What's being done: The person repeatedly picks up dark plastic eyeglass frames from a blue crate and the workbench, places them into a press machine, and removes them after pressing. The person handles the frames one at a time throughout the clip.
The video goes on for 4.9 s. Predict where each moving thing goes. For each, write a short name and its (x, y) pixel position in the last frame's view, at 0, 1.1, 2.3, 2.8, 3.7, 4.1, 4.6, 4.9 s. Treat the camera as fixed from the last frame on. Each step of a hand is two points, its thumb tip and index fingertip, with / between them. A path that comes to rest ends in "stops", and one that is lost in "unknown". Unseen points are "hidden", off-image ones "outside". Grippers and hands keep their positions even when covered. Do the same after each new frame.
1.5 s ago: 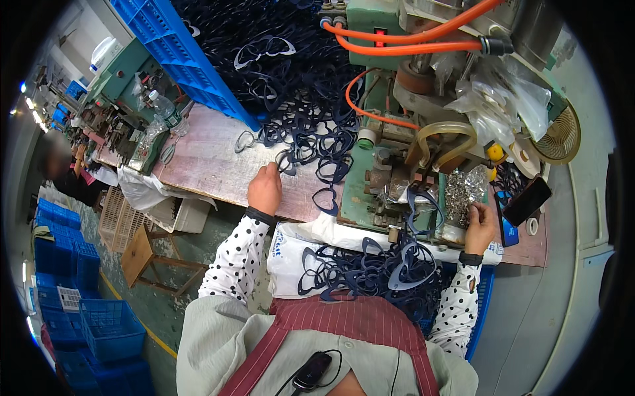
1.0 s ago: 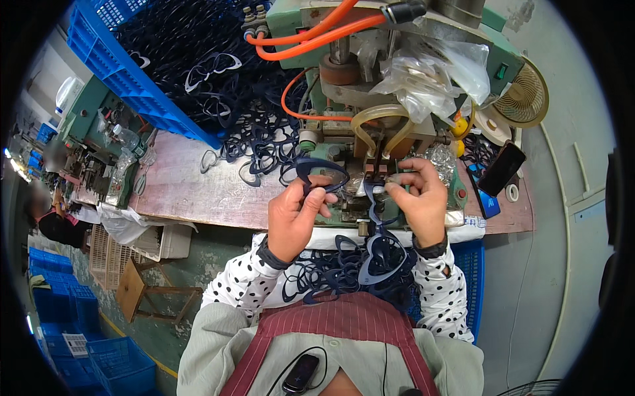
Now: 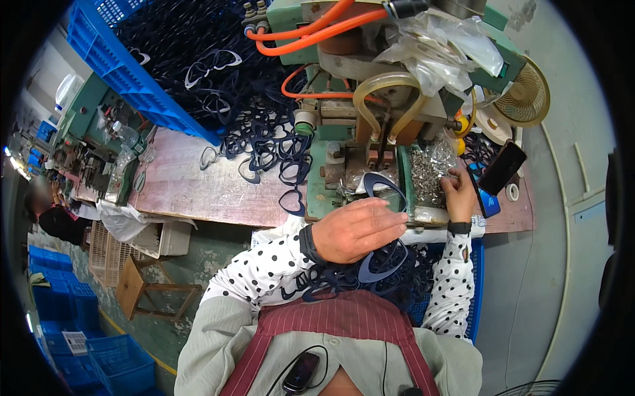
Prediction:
navy heart-shaped eyeglass frame: hidden hidden (367, 229) (382, 228) (380, 225) (380, 225) (380, 225) hidden
navy heart-shaped eyeglass frame: hidden hidden hidden hidden hidden (254, 169) (324, 196) (364, 227)
left hand: (379, 238)/(402, 228) (277, 146)/(272, 141) (366, 235)/(383, 224) (380, 237)/(397, 224) (256, 173)/(271, 152) (262, 167)/(267, 156) (326, 197)/(337, 180) (361, 228)/(379, 218)
right hand: (444, 179)/(452, 170) (447, 183)/(449, 179) (378, 173)/(402, 149) (438, 188)/(447, 180) (441, 183)/(443, 179) (430, 179)/(430, 172) (384, 181)/(398, 161) (378, 174)/(398, 154)

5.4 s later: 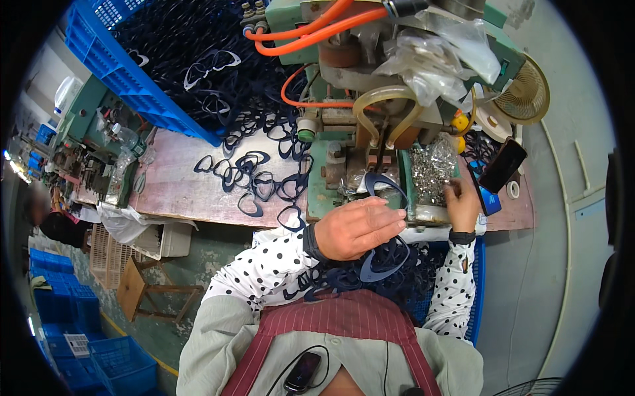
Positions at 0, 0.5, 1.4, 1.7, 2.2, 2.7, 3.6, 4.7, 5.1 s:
navy heart-shaped eyeglass frame: (257, 195) (257, 195) (321, 197) (373, 225) (384, 230) (385, 227) (388, 224) hidden hidden
navy heart-shaped eyeglass frame: (242, 168) (242, 168) (242, 168) (242, 168) (242, 168) (242, 168) (254, 164) (360, 219) (382, 227)
left hand: (384, 236)/(400, 223) (340, 223)/(353, 212) (325, 196)/(336, 186) (386, 235)/(401, 219) (382, 241)/(405, 236) (382, 237)/(404, 231) (264, 166)/(256, 166) (358, 223)/(370, 211) (383, 236)/(397, 223)
right hand: (445, 188)/(453, 179) (443, 183)/(445, 182) (421, 174)/(420, 166) (388, 180)/(399, 160) (411, 166)/(426, 148) (433, 188)/(439, 186) (441, 179)/(442, 174) (385, 171)/(405, 146) (442, 182)/(449, 176)

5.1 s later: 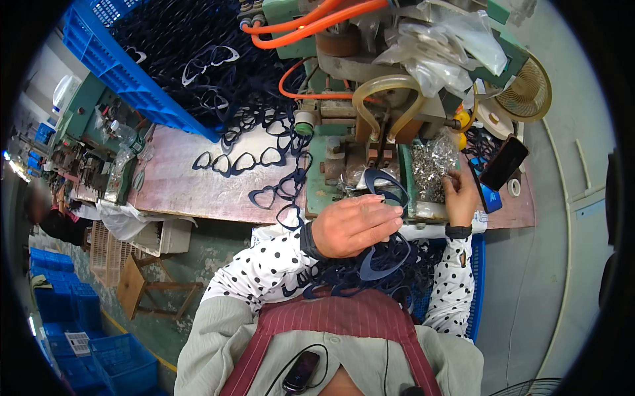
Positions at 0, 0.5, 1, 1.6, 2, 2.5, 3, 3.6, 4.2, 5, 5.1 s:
navy heart-shaped eyeglass frame: (212, 162) (212, 162) (221, 166) (251, 157) (311, 194) (384, 225) (385, 225) (385, 225) (385, 225) hidden hidden
navy heart-shaped eyeglass frame: (276, 191) (276, 191) (276, 191) (276, 191) (276, 191) (276, 191) (276, 191) (259, 180) (367, 221) (316, 142) (329, 166)
left hand: (384, 233)/(398, 221) (355, 219)/(360, 205) (222, 154)/(213, 162) (250, 153)/(245, 144) (320, 198)/(327, 180) (380, 233)/(401, 222) (374, 240)/(390, 227) (263, 170)/(256, 173) (376, 227)/(396, 213) (321, 134)/(329, 114) (335, 171)/(349, 148)
right hand: (443, 179)/(450, 173) (446, 176)/(446, 173) (446, 177)/(447, 173) (410, 175)/(410, 165) (378, 168)/(398, 145) (446, 174)/(454, 165) (440, 180)/(443, 179) (445, 178)/(447, 174) (396, 179)/(396, 164) (379, 168)/(403, 142) (378, 168)/(403, 142)

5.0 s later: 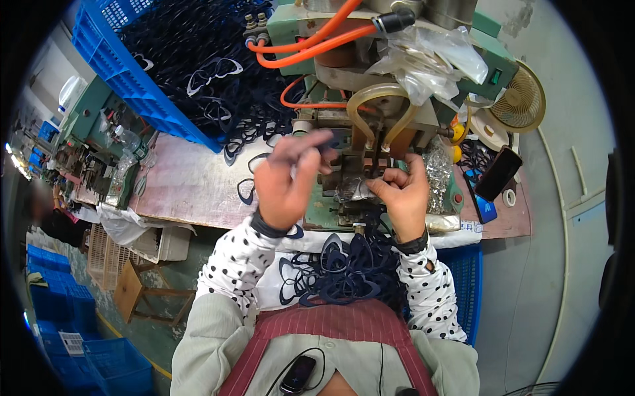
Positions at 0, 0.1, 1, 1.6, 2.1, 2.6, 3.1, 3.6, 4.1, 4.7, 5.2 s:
navy heart-shaped eyeglass frame: (308, 156) (319, 179) (373, 237) (369, 232) (369, 232) (369, 232) hidden hidden hidden hidden hidden
navy heart-shaped eyeglass frame: (284, 213) (284, 213) (284, 213) (284, 213) (287, 212) (267, 167) (292, 130) (376, 234) stops
navy heart-shaped eyeglass frame: (254, 177) (254, 177) (254, 177) (254, 177) (254, 177) (254, 177) (254, 177) (254, 177) (254, 177) (252, 174) (296, 195)
pile of navy eyeglass frames: (345, 272) (345, 272) (345, 272) (384, 281) (381, 276) stops
left hand: (312, 149)/(320, 130) (326, 183)/(338, 161) (364, 242)/(394, 233) (366, 276)/(357, 268) (302, 215)/(294, 214) (271, 178)/(266, 180) (301, 149)/(306, 138) (371, 242)/(390, 233) (369, 241)/(392, 232) (263, 176)/(254, 170) (297, 192)/(293, 187)
right hand: (370, 180)/(393, 155) (369, 180)/(393, 154) (422, 193)/(429, 189) (428, 181)/(430, 180) (427, 186)/(428, 181) (373, 186)/(387, 163) (367, 183)/(388, 160) (421, 174)/(435, 159) (427, 203)/(437, 197) (438, 188)/(440, 186) (423, 180)/(422, 173)

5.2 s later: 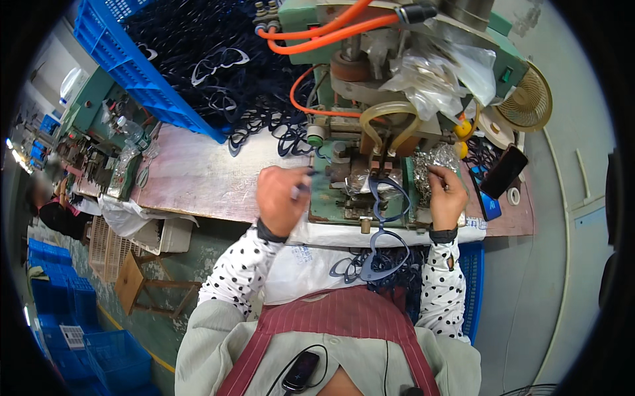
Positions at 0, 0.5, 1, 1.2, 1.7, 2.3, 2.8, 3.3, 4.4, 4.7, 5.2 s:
navy heart-shaped eyeglass frame: (306, 186) (373, 239) (384, 227) (384, 228) (383, 228) (383, 228) (383, 228) (383, 228) (383, 228) hidden hidden
navy heart-shaped eyeglass frame: hidden hidden hidden hidden hidden hidden hidden hidden (289, 176) (320, 193) (301, 138)
bunch of dark eyeglass frames: hidden hidden hidden hidden (212, 73) (231, 70) (265, 104) (276, 145) (263, 147) stops
left hand: (306, 182)/(302, 177) (377, 246)/(396, 232) (378, 241)/(403, 232) (378, 240)/(403, 230) (301, 147)/(299, 139) (238, 62)/(225, 58) (290, 121)/(285, 102) (288, 156)/(295, 139) (285, 185)/(284, 177) (313, 184)/(315, 172) (321, 149)/(324, 136)
right hand: (431, 176)/(431, 169) (383, 176)/(400, 155) (443, 179)/(452, 169) (440, 191)/(447, 181) (441, 189)/(446, 190) (445, 195)/(451, 196) (443, 188)/(449, 191) (442, 183)/(448, 186) (438, 176)/(439, 171) (403, 177)/(403, 167) (376, 175)/(397, 152)

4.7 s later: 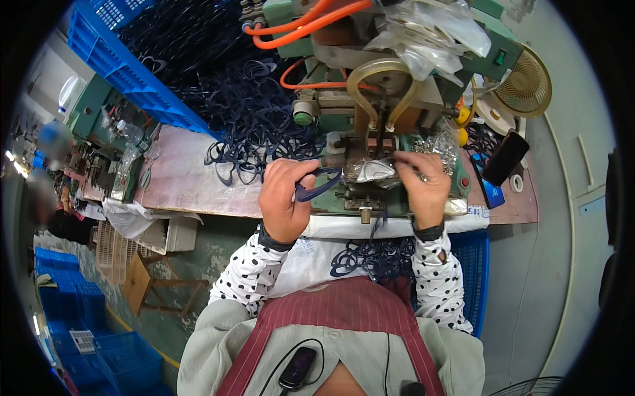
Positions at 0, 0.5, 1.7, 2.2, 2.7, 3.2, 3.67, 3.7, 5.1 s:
navy heart-shaped eyeglass frame: (317, 184) (295, 131) (380, 216) (380, 216) (380, 216) hidden hidden hidden hidden
navy heart-shaped eyeglass frame: hidden hidden hidden (267, 134) (267, 150) (328, 196) (381, 216) stops
left hand: (310, 176)/(311, 163) (315, 140)/(318, 127) (331, 197)/(326, 177) (270, 132)/(272, 133) (273, 153)/(268, 144) (339, 198)/(344, 184) (378, 224)/(395, 214) (378, 224)/(395, 213) (262, 174)/(265, 167)
right hand: (401, 166)/(401, 156) (373, 164)/(394, 141) (442, 171)/(445, 173) (447, 172)/(448, 167) (402, 170)/(403, 155) (376, 164)/(397, 138) (444, 168)/(453, 158) (442, 170)/(451, 159) (440, 169)/(440, 165)

